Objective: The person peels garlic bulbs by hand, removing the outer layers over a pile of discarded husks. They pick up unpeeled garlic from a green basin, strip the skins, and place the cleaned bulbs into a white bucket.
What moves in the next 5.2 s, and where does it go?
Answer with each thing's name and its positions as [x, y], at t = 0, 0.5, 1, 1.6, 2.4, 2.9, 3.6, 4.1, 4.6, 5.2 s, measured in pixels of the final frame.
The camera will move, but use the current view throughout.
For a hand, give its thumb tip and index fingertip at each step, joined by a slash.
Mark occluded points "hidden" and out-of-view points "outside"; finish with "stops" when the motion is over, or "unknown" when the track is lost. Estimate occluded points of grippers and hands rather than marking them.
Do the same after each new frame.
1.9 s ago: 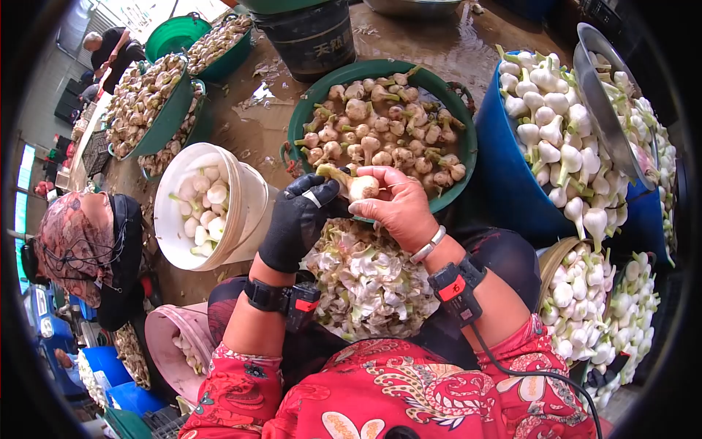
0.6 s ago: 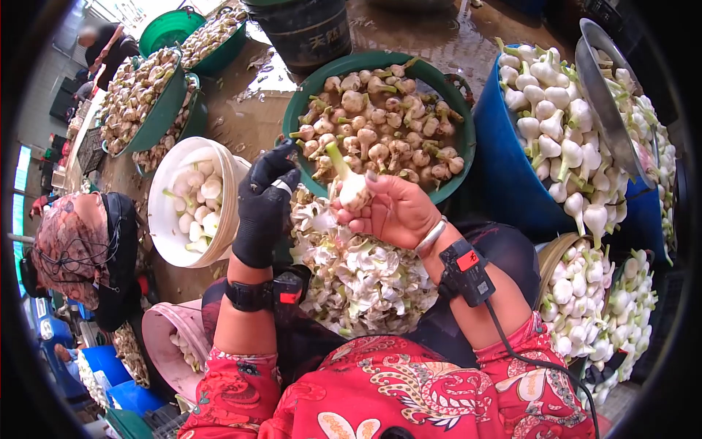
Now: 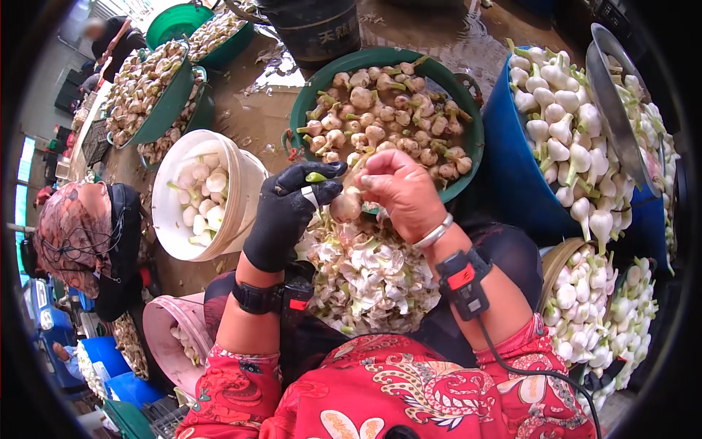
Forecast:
garlic bulb with green stem: [346, 205] [338, 206] [339, 187] [356, 184] [348, 184] [339, 180] hidden hidden hidden hidden
garlic bulb with green stem: hidden hidden hidden hidden hidden hidden [363, 163] [366, 177] [364, 175] [365, 220]
left hand: [334, 190]/[337, 172] [334, 189]/[336, 172] [301, 173]/[306, 156] [346, 196]/[345, 181] [333, 197]/[333, 176] [317, 192]/[314, 165] [362, 171]/[360, 150] [342, 169]/[350, 165] [330, 176]/[341, 169] [343, 202]/[348, 167]
right hand: [367, 177]/[366, 162] [357, 201]/[356, 193] [358, 218]/[353, 194] [373, 187]/[374, 189] [364, 182]/[364, 186] [385, 183]/[378, 184] [444, 130]/[435, 130] [354, 205]/[361, 152] [364, 187]/[359, 150] [372, 191]/[345, 215]

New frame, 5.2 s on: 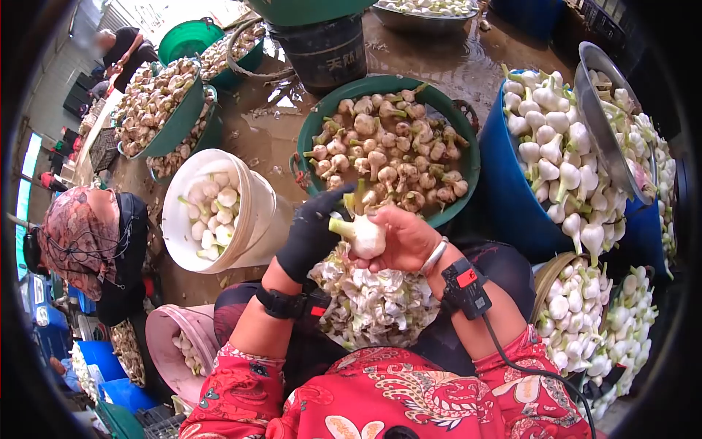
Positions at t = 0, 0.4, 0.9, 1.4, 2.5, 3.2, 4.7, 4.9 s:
garlic bulb with green stem: [366, 237] [369, 229] [298, 185] hidden hidden hidden hidden hidden
left hand: [347, 221]/[351, 190] [343, 217]/[350, 204] [277, 191]/[281, 176] [378, 218]/[380, 200] [405, 208]/[398, 205] [345, 192]/[348, 176] [337, 210]/[343, 186] [346, 217]/[349, 197]
right hand: [373, 211]/[348, 233] [369, 201]/[362, 196] [367, 275]/[348, 262] [447, 146]/[436, 141] [473, 141]/[463, 135] [356, 210]/[360, 179] [374, 199]/[362, 197] [370, 197]/[354, 190]

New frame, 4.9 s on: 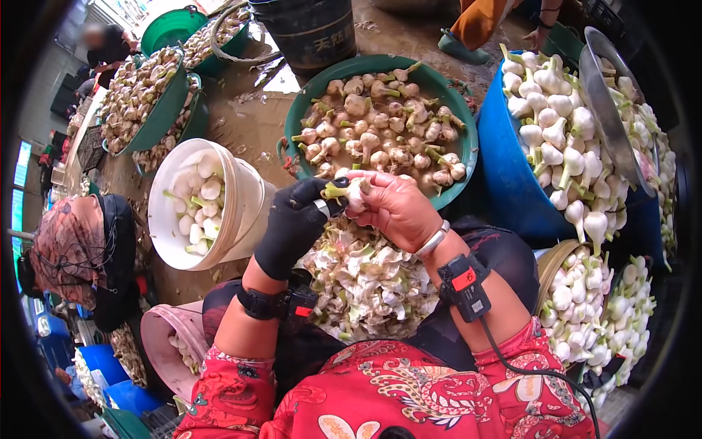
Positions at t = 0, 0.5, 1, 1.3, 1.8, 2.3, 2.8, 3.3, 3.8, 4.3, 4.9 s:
garlic bulb with green stem: [356, 194] [371, 182] [366, 196] [373, 192] [383, 181] [346, 189] [360, 197] [352, 193] [349, 187] [357, 190] [356, 195]
left hand: [339, 207]/[341, 186] [318, 206]/[325, 180] [342, 205]/[343, 193] [338, 198]/[343, 192] [358, 219]/[357, 204] [349, 201]/[347, 174] [362, 214]/[362, 181] [365, 209]/[353, 178] [347, 196]/[349, 168] [356, 200]/[357, 172] [350, 206]/[353, 175]
right hand: [365, 186]/[347, 177] [377, 183]/[365, 165] [373, 206]/[360, 183] [375, 206]/[359, 174] [377, 195]/[373, 159] [368, 194]/[364, 183] [389, 186]/[381, 184] [378, 191]/[376, 190] [386, 183]/[378, 180] [385, 191]/[385, 194] [378, 189]/[376, 184]

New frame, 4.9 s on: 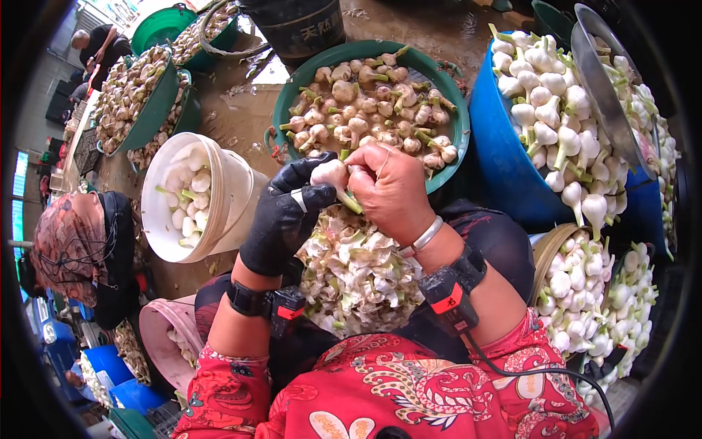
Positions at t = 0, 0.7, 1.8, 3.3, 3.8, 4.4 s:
garlic bulb with green stem: [330, 177] [308, 186] [319, 226] hidden hidden hidden
left hand: [323, 188]/[328, 156] [314, 196]/[325, 158] [332, 245]/[305, 172] [318, 149]/[330, 130] [314, 154]/[325, 138] [315, 162]/[324, 142]
right hand: [353, 169]/[351, 164] [328, 180]/[327, 178] [317, 202]/[321, 202] [349, 189]/[348, 129] [336, 186]/[348, 132] [330, 193]/[343, 138]

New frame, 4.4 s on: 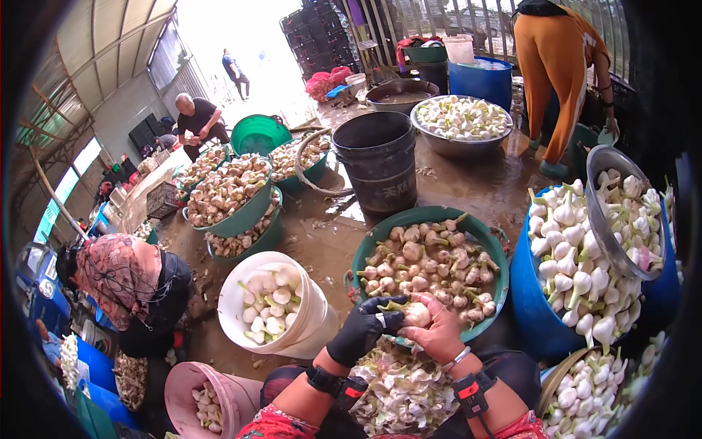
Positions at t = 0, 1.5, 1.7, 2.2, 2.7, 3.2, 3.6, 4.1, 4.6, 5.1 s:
garlic bulb with green stem: [416, 315] [382, 307] [393, 311] [393, 321] [391, 320] [390, 319] [396, 320] [299, 282] hidden hidden
left hand: [398, 312]/[404, 300] [365, 307]/[371, 295] [374, 310]/[380, 297] [389, 316]/[388, 306] [382, 309]/[383, 301] [383, 314]/[387, 306] [388, 313]/[391, 305] [292, 285]/[296, 277] [429, 331]/[416, 320] [413, 321]/[416, 305]
right hand: [400, 332]/[414, 298] [402, 345]/[396, 331] [401, 321]/[403, 303] [405, 327]/[406, 325] [397, 328]/[399, 307] [405, 326]/[402, 314] [405, 334]/[411, 329] [405, 380]/[397, 377] [464, 288]/[460, 283] [432, 318]/[434, 292]

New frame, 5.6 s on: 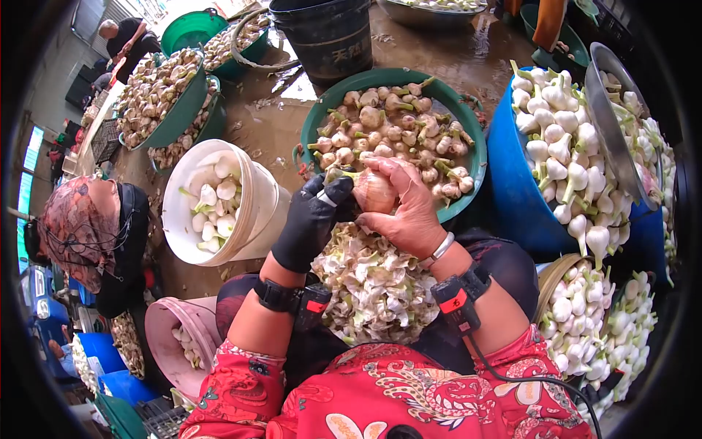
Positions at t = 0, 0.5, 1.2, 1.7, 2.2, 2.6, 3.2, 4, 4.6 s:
large pink-streaked garlic bulb: [374, 191] [381, 207] [371, 218] [298, 186] [347, 204] [315, 180] [240, 172] hidden hidden
garlic bulb with thick green stem: [363, 199] [363, 199] [363, 199] [363, 199] [363, 199] [363, 199] [363, 199] [363, 199] [363, 183]
left hand: [343, 182]/[351, 181] [343, 201]/[350, 187] [351, 214]/[355, 187] [283, 192]/[287, 189] [317, 189]/[322, 179] [290, 204]/[295, 176] [219, 195]/[225, 177] [382, 202]/[371, 190] [387, 190]/[385, 191]
right hand: [367, 215]/[373, 161] [392, 189]/[367, 201] [375, 205]/[358, 187] [425, 175]/[413, 160] [367, 209]/[364, 194] [407, 193]/[398, 180] [380, 258]/[382, 257] [450, 142]/[442, 139] [450, 147]/[443, 141]

